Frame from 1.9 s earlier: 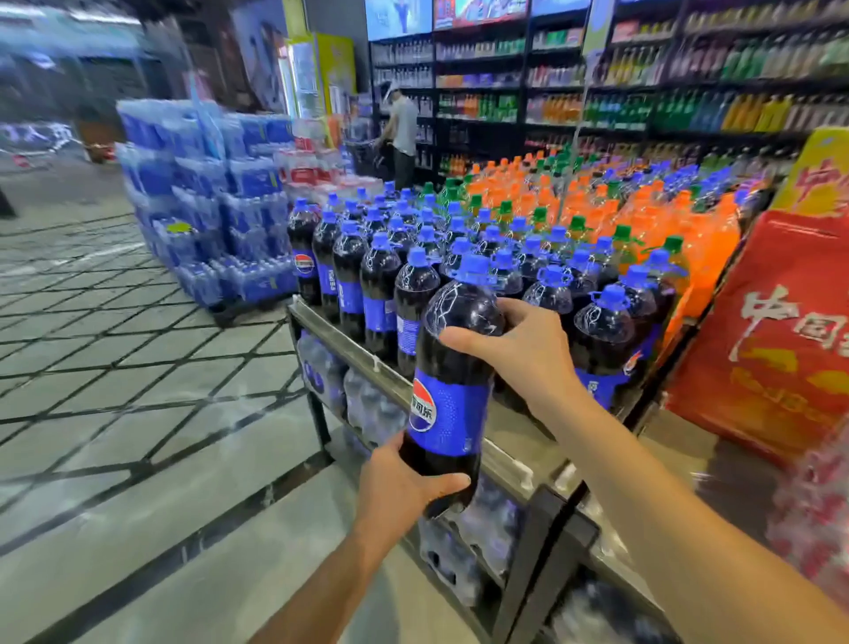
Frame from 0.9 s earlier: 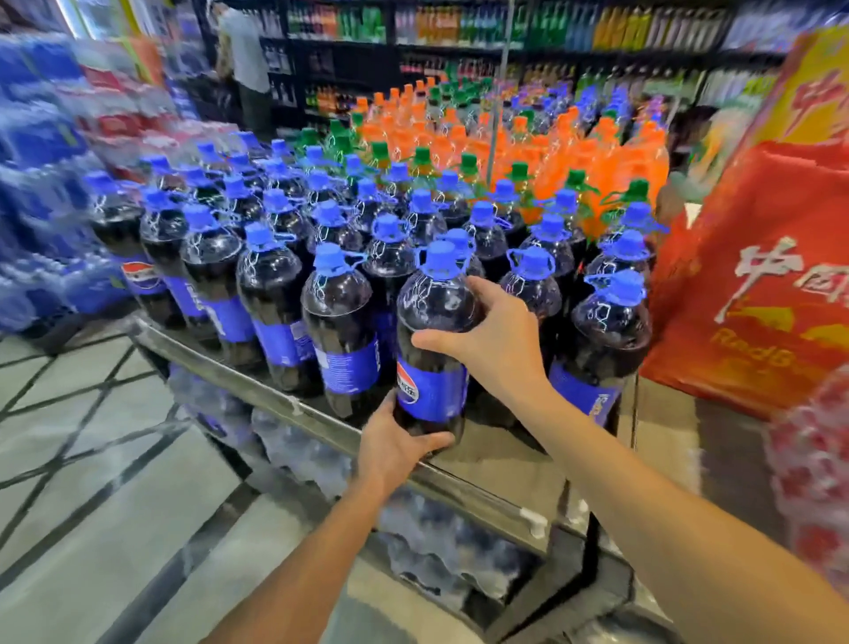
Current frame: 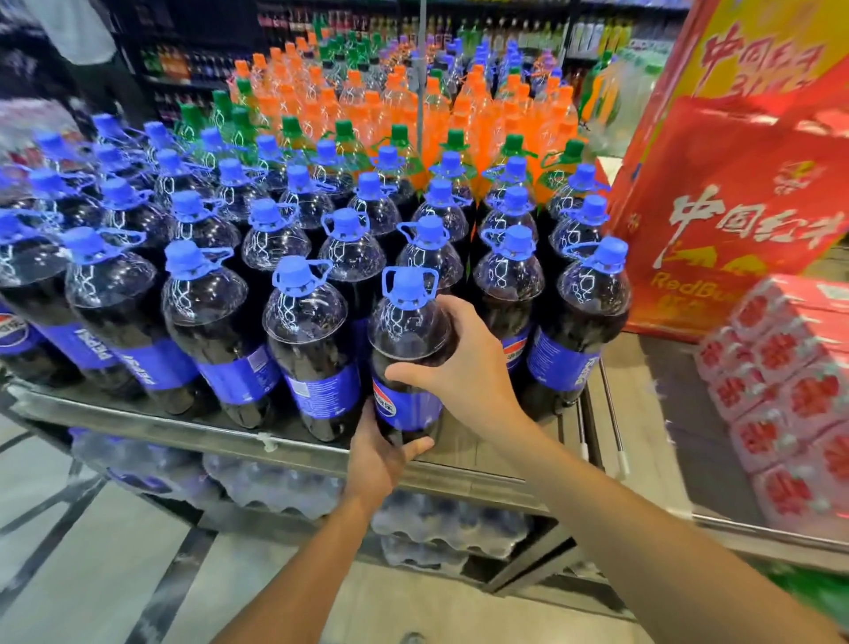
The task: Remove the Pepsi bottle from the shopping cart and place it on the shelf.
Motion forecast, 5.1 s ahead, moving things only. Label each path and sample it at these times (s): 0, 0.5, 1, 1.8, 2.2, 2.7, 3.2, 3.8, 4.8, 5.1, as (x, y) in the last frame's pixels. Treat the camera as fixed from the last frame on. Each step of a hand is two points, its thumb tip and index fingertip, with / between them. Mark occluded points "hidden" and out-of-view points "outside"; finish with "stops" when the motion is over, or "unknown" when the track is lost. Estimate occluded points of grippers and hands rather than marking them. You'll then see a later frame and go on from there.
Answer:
left hand: (386, 410)/(396, 388) (416, 444)/(389, 418) (656, 546)/(630, 498) outside outside outside outside outside outside outside
right hand: (386, 373)/(431, 302) (431, 379)/(458, 318) (759, 544)/(736, 509) outside outside outside outside outside outside outside

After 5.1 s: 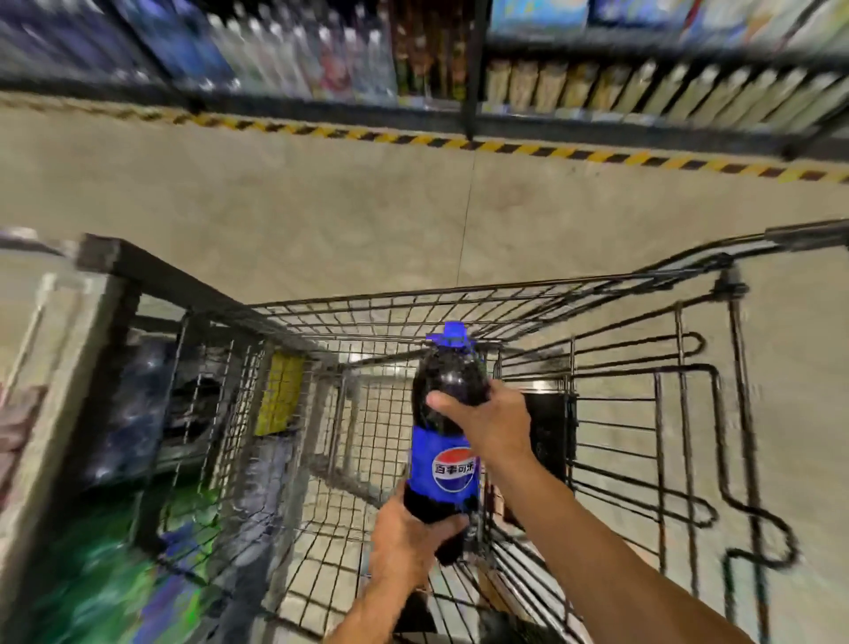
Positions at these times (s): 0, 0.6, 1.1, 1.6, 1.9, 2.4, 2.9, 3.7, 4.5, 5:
large Pepsi bottle: (447, 445) (169, 531) hidden hidden hidden hidden hidden hidden hidden hidden
left hand: (471, 526)/(437, 489) outside/(217, 627) outside unknown
right hand: (435, 401)/(458, 392) outside unknown

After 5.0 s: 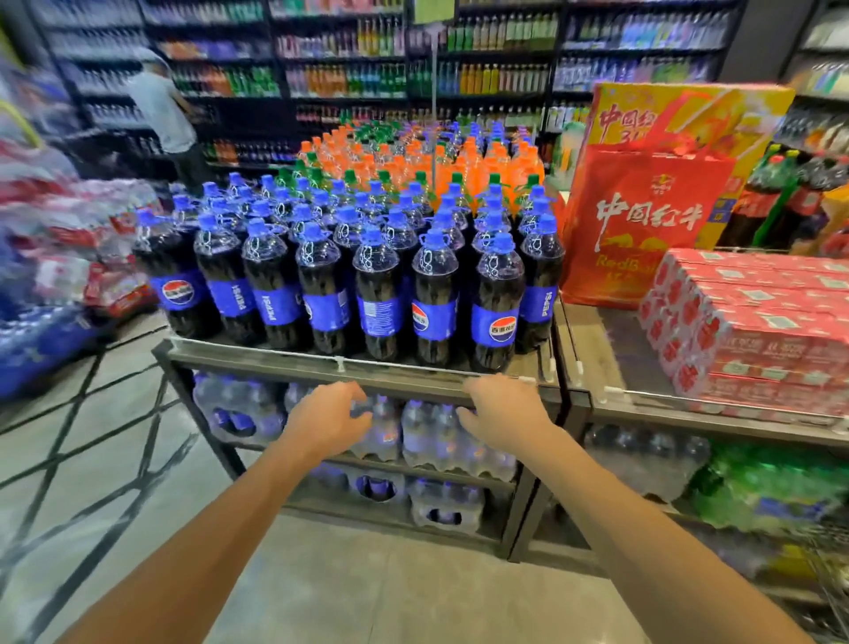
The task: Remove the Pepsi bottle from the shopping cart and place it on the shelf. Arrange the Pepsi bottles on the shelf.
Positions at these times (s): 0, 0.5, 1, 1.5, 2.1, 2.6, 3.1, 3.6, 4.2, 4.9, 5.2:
large Pepsi bottle: (227, 283) (227, 283) (227, 283) (227, 283) (227, 283) (230, 277) (216, 279) (207, 275) stops
left hand: (368, 411)/(365, 408) (132, 428)/(143, 421) (47, 424)/(50, 413) (124, 339)/(127, 336) (152, 300)/(150, 292) (166, 287)/(163, 267) (166, 292)/(165, 272) (160, 286)/(159, 267) (161, 353)/(177, 326) (271, 308)/(251, 281) (276, 305)/(254, 288)
right hand: (461, 403)/(479, 403) (231, 404)/(244, 395) (149, 387)/(157, 385) (190, 320)/(202, 313) (208, 305)/(246, 292) (218, 297)/(238, 281) (203, 296)/(235, 285) (190, 289)/(230, 283) (235, 327)/(263, 324) (306, 303)/(349, 302) (305, 298)/(342, 303)

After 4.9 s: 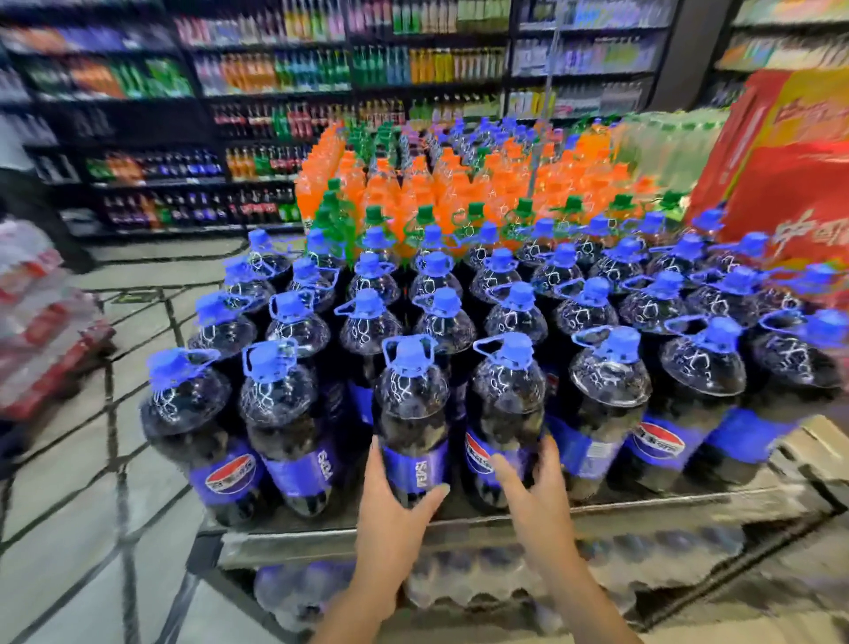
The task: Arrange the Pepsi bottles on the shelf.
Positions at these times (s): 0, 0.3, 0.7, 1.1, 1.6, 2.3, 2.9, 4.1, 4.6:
large Pepsi bottle: (679, 409) (679, 409) (679, 409) (679, 409) (679, 409) (679, 409) (677, 407) (641, 407) (609, 411)
large Pepsi bottle: (413, 425) (412, 429) (402, 430) (376, 432) (372, 434) (352, 442) stops
large Pepsi bottle: (504, 422) (501, 422) (488, 425) (459, 427) (455, 428) (441, 430) stops
large Pepsi bottle: (597, 414) (597, 414) (597, 414) (597, 414) (597, 414) (597, 414) (591, 414) (567, 418) (535, 420)
left hand: (449, 486)/(379, 431) (440, 469)/(375, 435) (425, 478)/(368, 446) (402, 472)/(340, 447) (395, 475)/(341, 451) (525, 564)/(498, 502) (615, 467)/(556, 425) (593, 449)/(525, 420) (561, 453)/(507, 435)
right hand: (490, 455)/(538, 430) (489, 449)/(522, 432) (475, 459)/(508, 431) (447, 459)/(484, 428) (439, 453)/(485, 424) (606, 503)/(634, 481) (672, 442)/(694, 416) (630, 442)/(663, 407) (595, 451)/(623, 415)

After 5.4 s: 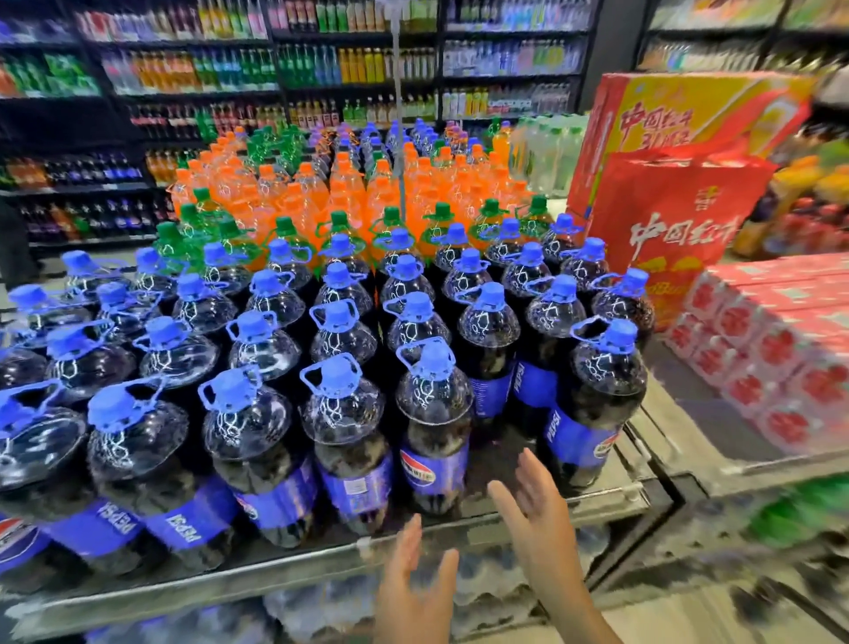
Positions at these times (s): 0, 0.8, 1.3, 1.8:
large Pepsi bottle: (593, 409) (597, 403) (564, 412) (514, 417)
left hand: (460, 559)/(427, 512) (572, 437)/(557, 417) (542, 438)/(536, 421) (498, 449)/(488, 451)
right hand: (489, 488)/(516, 450) (622, 420)/(619, 400) (584, 425)/(578, 408) (534, 434)/(533, 414)

